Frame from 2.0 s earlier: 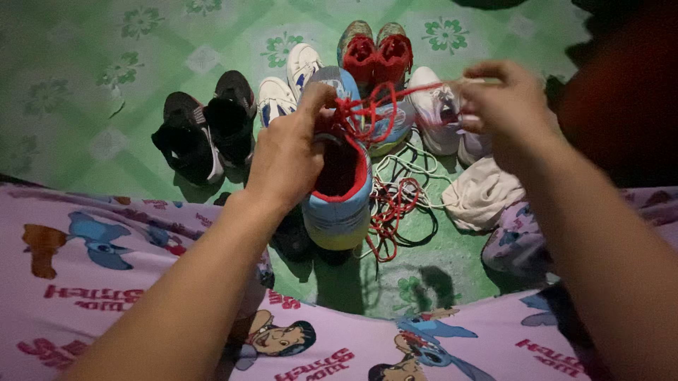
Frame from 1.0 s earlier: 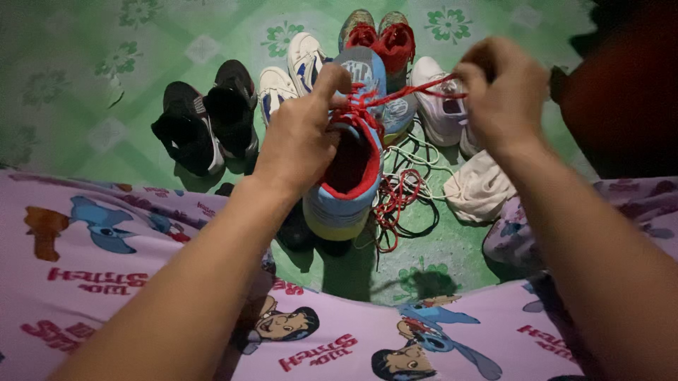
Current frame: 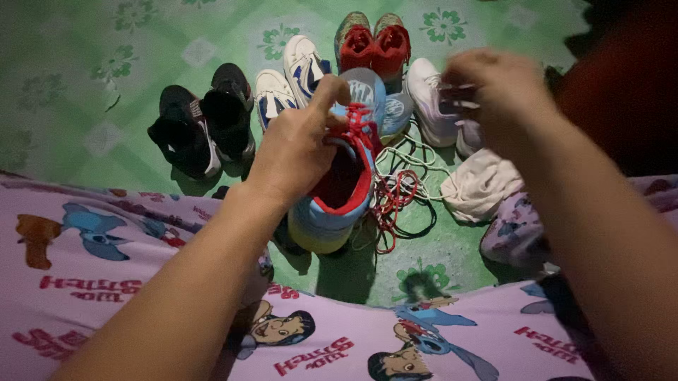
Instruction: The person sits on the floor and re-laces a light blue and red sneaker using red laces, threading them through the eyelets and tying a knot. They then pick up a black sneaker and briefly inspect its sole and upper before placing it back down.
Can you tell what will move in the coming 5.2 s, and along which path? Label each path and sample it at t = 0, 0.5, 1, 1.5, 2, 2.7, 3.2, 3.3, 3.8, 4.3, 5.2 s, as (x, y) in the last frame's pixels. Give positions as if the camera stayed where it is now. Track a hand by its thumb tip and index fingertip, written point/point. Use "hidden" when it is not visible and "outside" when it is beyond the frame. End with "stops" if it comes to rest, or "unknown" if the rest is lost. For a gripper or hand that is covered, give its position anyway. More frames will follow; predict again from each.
light blue sneaker with red lining: (341, 164) (361, 165) (358, 170) (331, 164) (329, 166) (336, 151) (327, 145) (328, 144) (346, 141) (352, 112) (333, 96)
red shoelace: (360, 123) (381, 120) (389, 123) (360, 124) (365, 122) (359, 111) (364, 106) (365, 107) (363, 112) (362, 97) (335, 78)
left hand: (330, 140)/(341, 94) (356, 139)/(365, 93) (345, 151)/(363, 110) (323, 135)/(339, 97) (321, 135)/(340, 101) (329, 122)/(341, 86) (315, 119)/(327, 80) (317, 118)/(327, 84) (336, 124)/(345, 92) (323, 131)/(321, 84) (295, 102)/(305, 63)
right hand: (455, 64)/(447, 69) (382, 106)/(380, 118) (468, 67)/(461, 79) (439, 92)/(469, 56) (432, 111)/(434, 105) (373, 115)/(365, 95) (416, 106)/(419, 97) (413, 110)/(415, 99) (362, 150)/(379, 135) (382, 133)/(396, 118) (413, 98)/(413, 61)

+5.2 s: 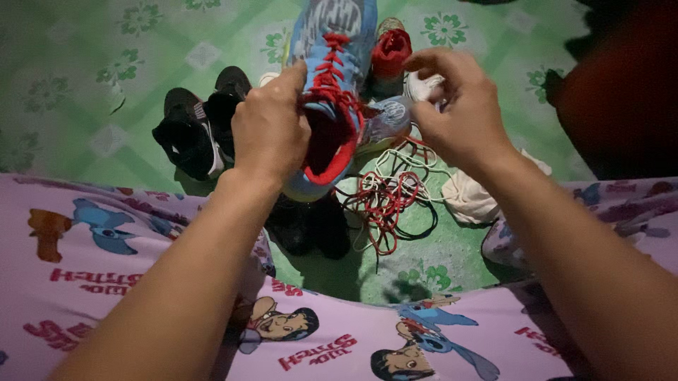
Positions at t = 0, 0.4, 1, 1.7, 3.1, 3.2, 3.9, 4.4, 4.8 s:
light blue sneaker with red lining: (332, 101) (344, 106) (336, 103) (355, 123) (332, 100) (337, 103) (307, 92) (231, 73) (234, 75)
red shoelace: (333, 83) (350, 95) (343, 89) (363, 105) (336, 80) (341, 88) (347, 79) (341, 48) (316, 96)
left hand: (294, 106)/(304, 68) (309, 109)/(320, 86) (299, 111)/(311, 89) (322, 129)/(339, 100) (295, 103)/(311, 69) (302, 112)/(318, 84) (271, 96)/(283, 70) (185, 63)/(201, 26) (189, 66)/(203, 29)
right hand: (410, 102)/(409, 66) (365, 110)/(366, 111) (379, 120)/(376, 107) (372, 107)/(371, 105) (371, 112)/(373, 91) (353, 126)/(357, 90) (417, 99)/(419, 89) (510, 53)/(523, 50) (471, 110)/(477, 89)

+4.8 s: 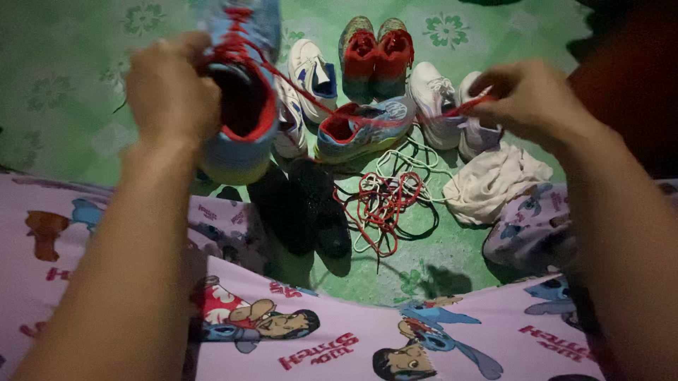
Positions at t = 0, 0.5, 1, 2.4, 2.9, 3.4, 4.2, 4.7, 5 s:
light blue sneaker with red lining: (239, 85) (332, 109) (350, 118) (355, 131) (349, 128) (351, 137) (374, 182) (356, 163) (362, 139)
red shoelace: (318, 104) (336, 89) (358, 97) (370, 102) (368, 103) (365, 103) (392, 141) (370, 124) (375, 111)
left hand: (197, 76)/(210, 42) (296, 113)/(314, 77) (315, 122)/(335, 99) (341, 118)/(340, 92) (334, 113)/(335, 85) (333, 118)/(340, 90) (365, 162)/(396, 80) (361, 140)/(367, 55) (341, 125)/(340, 95)
right hand: (468, 115)/(475, 95) (356, 122)/(361, 86) (358, 115)/(356, 111) (389, 99)/(383, 100) (389, 99)/(388, 101) (367, 126)/(382, 103) (411, 82)/(413, 51) (380, 109)/(378, 104) (398, 120)/(399, 112)

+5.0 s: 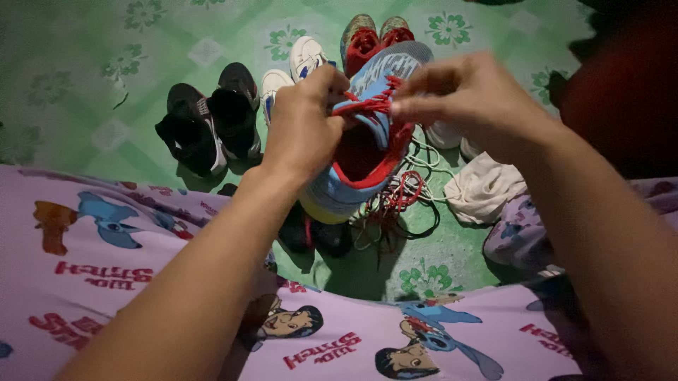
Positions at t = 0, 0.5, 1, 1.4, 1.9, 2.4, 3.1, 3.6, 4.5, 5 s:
light blue sneaker with red lining: (366, 132) (349, 120) (363, 131) (336, 112) (357, 130) (364, 129) (342, 109) (364, 120) (347, 96) (368, 117)
red shoelace: (379, 104) (367, 95) (368, 102) (355, 85) (375, 105) (366, 99) (353, 78) (375, 88) (356, 68) (378, 87)
left hand: (344, 117)/(344, 86) (322, 101)/(327, 58) (338, 111)/(344, 68) (303, 94)/(309, 46) (336, 109)/(343, 72) (333, 114)/(346, 75) (322, 93)/(319, 66) (345, 103)/(351, 77) (318, 78)/(324, 54) (339, 108)/(355, 84)
right hand: (403, 114)/(404, 106) (412, 78)/(414, 69) (367, 124)/(377, 115) (451, 77)/(454, 71) (400, 116)/(372, 95) (368, 120)/(378, 121) (414, 76)/(415, 64) (370, 103)/(385, 74) (383, 84)/(393, 77) (373, 112)/(375, 112)

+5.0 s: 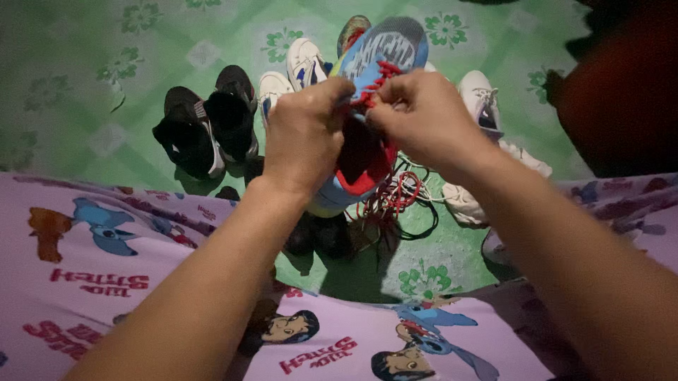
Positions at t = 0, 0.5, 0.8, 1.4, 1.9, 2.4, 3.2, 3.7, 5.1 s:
light blue sneaker with red lining: (366, 119) (357, 125) (344, 128) (327, 125) (296, 137) (279, 143) (282, 149) (340, 126) (366, 122)
red shoelace: (375, 89) (380, 98) (378, 110) (365, 79) (362, 86) (355, 124) (329, 133) (351, 109) (381, 109)
left hand: (336, 110)/(351, 86) (336, 107)/(344, 94) (320, 107)/(328, 97) (299, 106)/(311, 89) (267, 113)/(278, 101) (250, 119)/(259, 101) (255, 127)/(266, 112) (315, 115)/(324, 100) (349, 114)/(353, 101)
right hand: (370, 113)/(373, 114) (408, 68)/(402, 74) (442, 98)/(452, 90) outside (460, 17)/(408, 17) (464, 101)/(437, 100) (431, 165)/(436, 140) (352, 163)/(380, 145) (383, 107)/(387, 121)

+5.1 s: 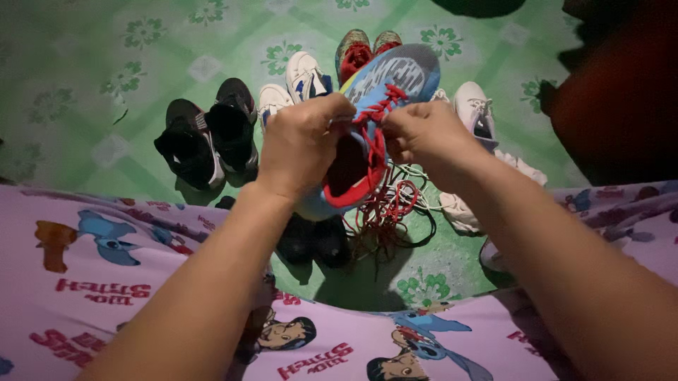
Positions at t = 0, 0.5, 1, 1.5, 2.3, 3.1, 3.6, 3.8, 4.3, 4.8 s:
light blue sneaker with red lining: (362, 132) (353, 130) (329, 134) (328, 127) (321, 120) (332, 123) (351, 146) (351, 149) (347, 164) (352, 166)
red shoelace: (377, 119) (370, 115) (352, 123) (343, 119) (335, 108) (353, 109) (367, 135) (367, 139) (368, 149) (382, 134)
left hand: (346, 124)/(349, 112) (333, 116)/(335, 103) (298, 115)/(309, 100) (305, 107)/(306, 95) (293, 101)/(299, 84) (301, 104)/(309, 92) (339, 128)/(346, 112) (347, 138)/(351, 118) (348, 147)/(352, 128) (349, 151)/(351, 136)
right hand: (379, 117)/(384, 131) (401, 109)/(416, 113) (429, 141)/(450, 133) (383, 134)/(388, 122) (398, 133)/(398, 116) (437, 90)/(443, 99) (371, 128)/(368, 112) (373, 129)/(379, 120) (370, 134)/(368, 128) (421, 81)/(418, 81)

